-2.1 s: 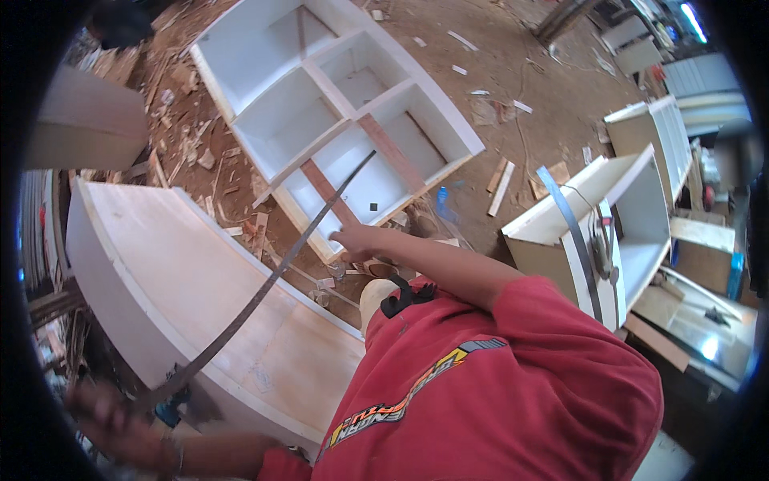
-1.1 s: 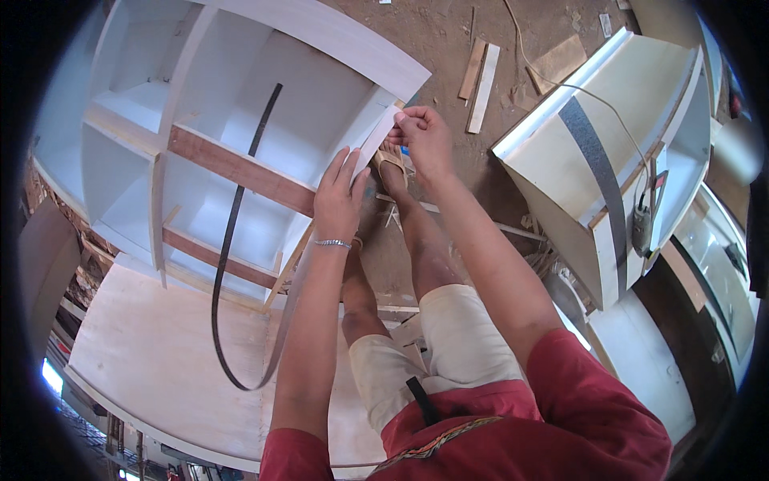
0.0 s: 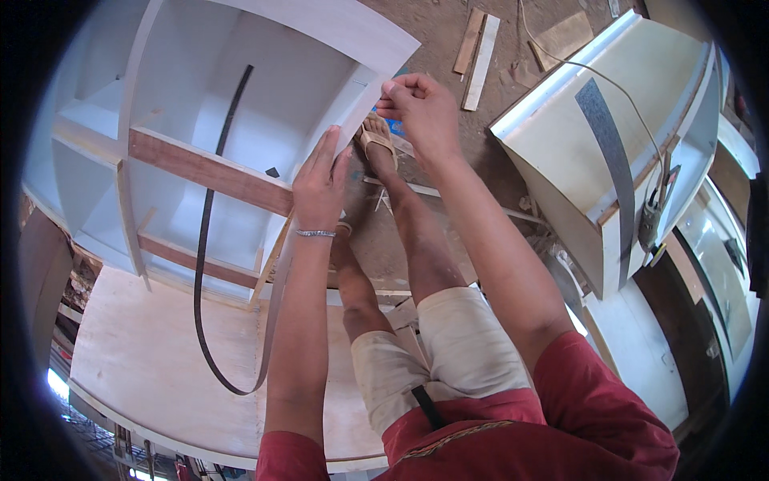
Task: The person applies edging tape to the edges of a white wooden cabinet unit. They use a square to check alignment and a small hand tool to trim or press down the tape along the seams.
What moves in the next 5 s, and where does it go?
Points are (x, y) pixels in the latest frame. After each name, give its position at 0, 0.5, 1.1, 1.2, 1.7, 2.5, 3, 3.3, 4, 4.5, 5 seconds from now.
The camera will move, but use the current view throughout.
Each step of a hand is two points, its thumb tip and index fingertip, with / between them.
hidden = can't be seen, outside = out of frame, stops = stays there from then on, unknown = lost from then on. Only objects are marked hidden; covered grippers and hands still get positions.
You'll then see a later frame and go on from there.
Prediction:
long narrow edging tape: (249, 392) (248, 388) (252, 375) (253, 383) (258, 375) (258, 350) (260, 354) (251, 337) (256, 326) (264, 317) (247, 388)
left hand: (346, 151)/(335, 126) (347, 151)/(336, 125) (349, 150)/(338, 125) (347, 149)/(336, 124) (347, 146)/(336, 123) (295, 243)/(284, 228) (294, 237)/(283, 221) (293, 235)/(284, 218) (293, 240)/(280, 221) (249, 337)/(252, 324) (225, 445)/(207, 431)
right hand: (391, 84)/(388, 88) (387, 81)/(389, 88) (381, 78)/(391, 84) (386, 77)/(393, 84) (385, 74)/(393, 83) (337, 189)/(311, 183) (335, 187)/(310, 183) (336, 184)/(311, 180) (309, 230)/(288, 219) (301, 239)/(287, 232) (305, 237)/(289, 229)

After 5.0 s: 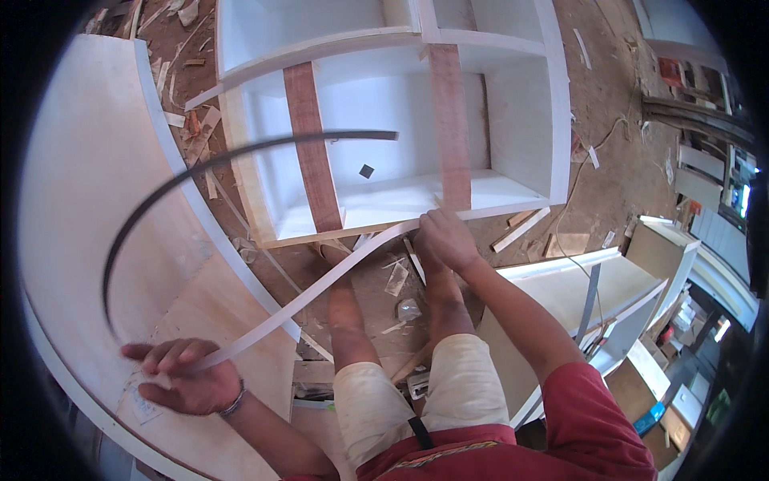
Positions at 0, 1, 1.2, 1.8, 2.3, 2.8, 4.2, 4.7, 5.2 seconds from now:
long narrow edging tape: (270, 322) (261, 260) (271, 246) (264, 249) (259, 249) (260, 248) (249, 249) (273, 248) (297, 240)
left hand: (142, 384)/(127, 335) (135, 265)/(148, 265) (166, 280)/(156, 292) (309, 249)/(314, 229) (305, 245)/(314, 227) (272, 251)/(267, 246) (266, 240)/(269, 241) (265, 236)/(275, 239) (329, 262)/(331, 271)
right hand: (431, 236)/(427, 220) (372, 241)/(364, 227) (373, 240)/(364, 225) (370, 238)/(362, 224) (371, 238)/(362, 223) (315, 254)/(306, 238) (286, 238)/(293, 229) (300, 248)/(304, 240) (581, 312)/(598, 306)

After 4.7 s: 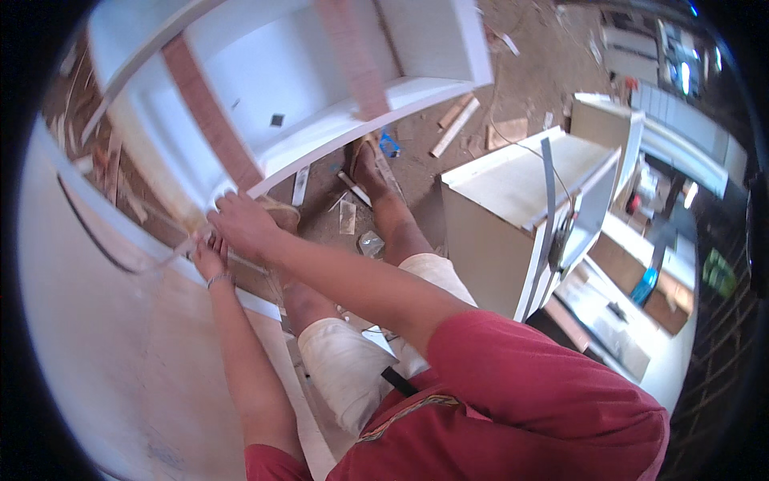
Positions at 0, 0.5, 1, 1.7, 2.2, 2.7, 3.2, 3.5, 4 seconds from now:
long narrow edging tape: (198, 237) (215, 217) stops
wide laminate strip: (547, 187) (552, 194) (512, 146) (402, 115) (391, 105) (384, 107) (381, 104) stops
left hand: (192, 231)/(203, 230) (262, 225)/(268, 234) (489, 115)/(462, 105) outside/(278, 1) outside outside outside stops
right hand: (223, 223)/(223, 213) (539, 188)/(555, 178) (520, 163)/(518, 149) (430, 173)/(433, 172) (414, 165)/(418, 166) (398, 176)/(410, 154) (388, 184)/(408, 150) stops

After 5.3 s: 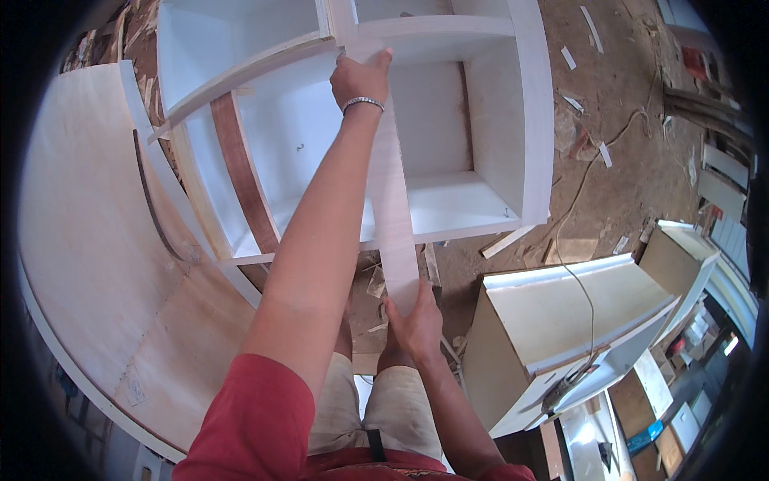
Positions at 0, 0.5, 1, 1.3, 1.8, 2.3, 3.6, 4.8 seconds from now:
wide laminate strip: (395, 234) (390, 230) (384, 231) (390, 224) (391, 226) (399, 235) (402, 237) (394, 180)
left hand: (391, 54)/(357, 62) (391, 52)/(349, 63) (366, 37)/(343, 57) (370, 40)/(349, 60) (353, 40)/(359, 72) (360, 116)/(379, 84) (375, 217)/(415, 214) (434, 219)/(416, 217)
right hand: (387, 301)/(418, 276) (385, 302)/(416, 279) (383, 301)/(413, 280) (385, 301)/(413, 283) (388, 301)/(417, 284) (405, 276)/(412, 275) (403, 239)/(410, 240) (406, 240)/(411, 246)

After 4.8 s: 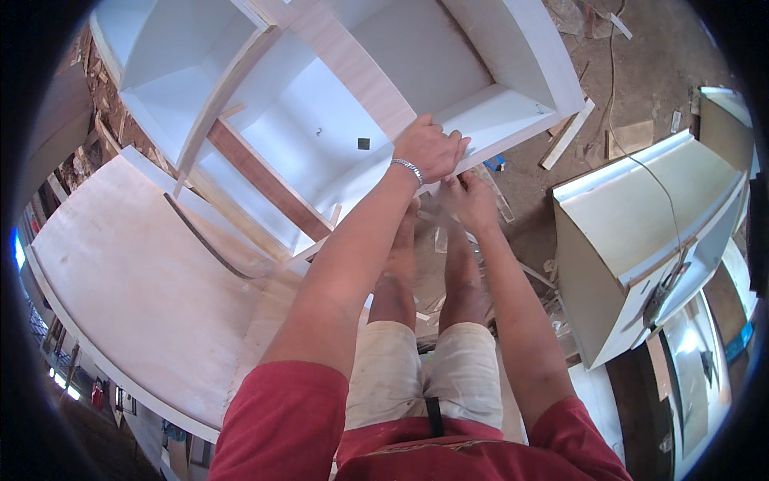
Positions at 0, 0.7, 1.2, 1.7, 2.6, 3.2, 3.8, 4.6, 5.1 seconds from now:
wide laminate strip: (396, 120) (442, 185) (431, 178) (429, 172) (360, 100) stops
wide laminate strip offcut: hidden hidden hidden hidden (577, 288) (320, 165) (269, 195) (273, 196) (254, 218)
left hand: (462, 144)/(444, 149) (454, 136)/(438, 139) (433, 187)/(428, 181) (436, 176)/(435, 170) (553, 358)/(548, 320) (393, 314)/(394, 290) (247, 227)/(247, 214) (217, 142)/(212, 138) (228, 174)/(213, 174)
right hand: (445, 176)/(454, 181) (445, 195)/(450, 189) (436, 198)/(435, 194) (439, 198)/(442, 195) (453, 477)/(437, 472) (200, 296)/(240, 116) (235, 183)/(245, 132) (249, 170)/(249, 129) (231, 148)/(240, 138)

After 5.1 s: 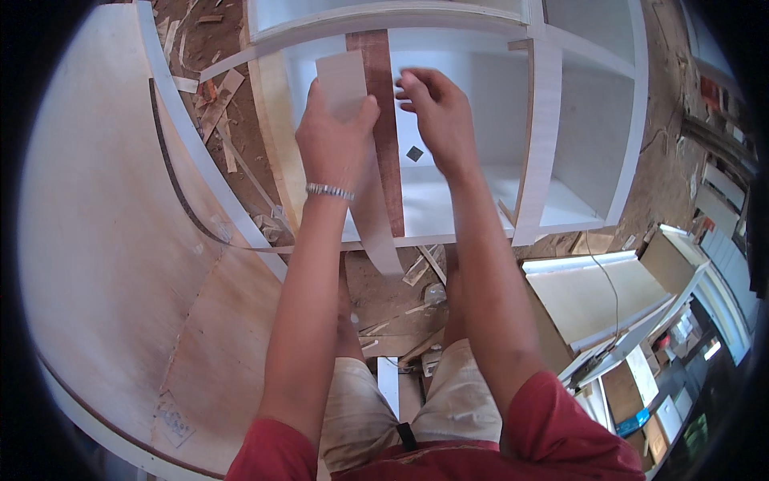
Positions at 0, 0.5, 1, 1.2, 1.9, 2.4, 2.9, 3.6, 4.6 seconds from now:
wide laminate strip offcut: (363, 174) (364, 164) (379, 151) (382, 152) (379, 161) (381, 153) (386, 157) (375, 138) (382, 162)
left hand: (376, 100)/(333, 82) (376, 102)/(320, 81) (391, 59)/(352, 51) (391, 59)/(345, 52) (392, 60)/(341, 47) (391, 60)/(349, 57) (396, 54)/(347, 43) (351, 20)/(345, 28) (380, 110)/(348, 83)
right hand: (404, 77)/(401, 74) (414, 88)/(409, 112) (394, 139)/(402, 118) (395, 140)/(401, 118) (390, 143)/(399, 124) (359, 171)/(403, 143) (364, 166)/(406, 145) (360, 170)/(398, 147) (371, 205)/(409, 182)

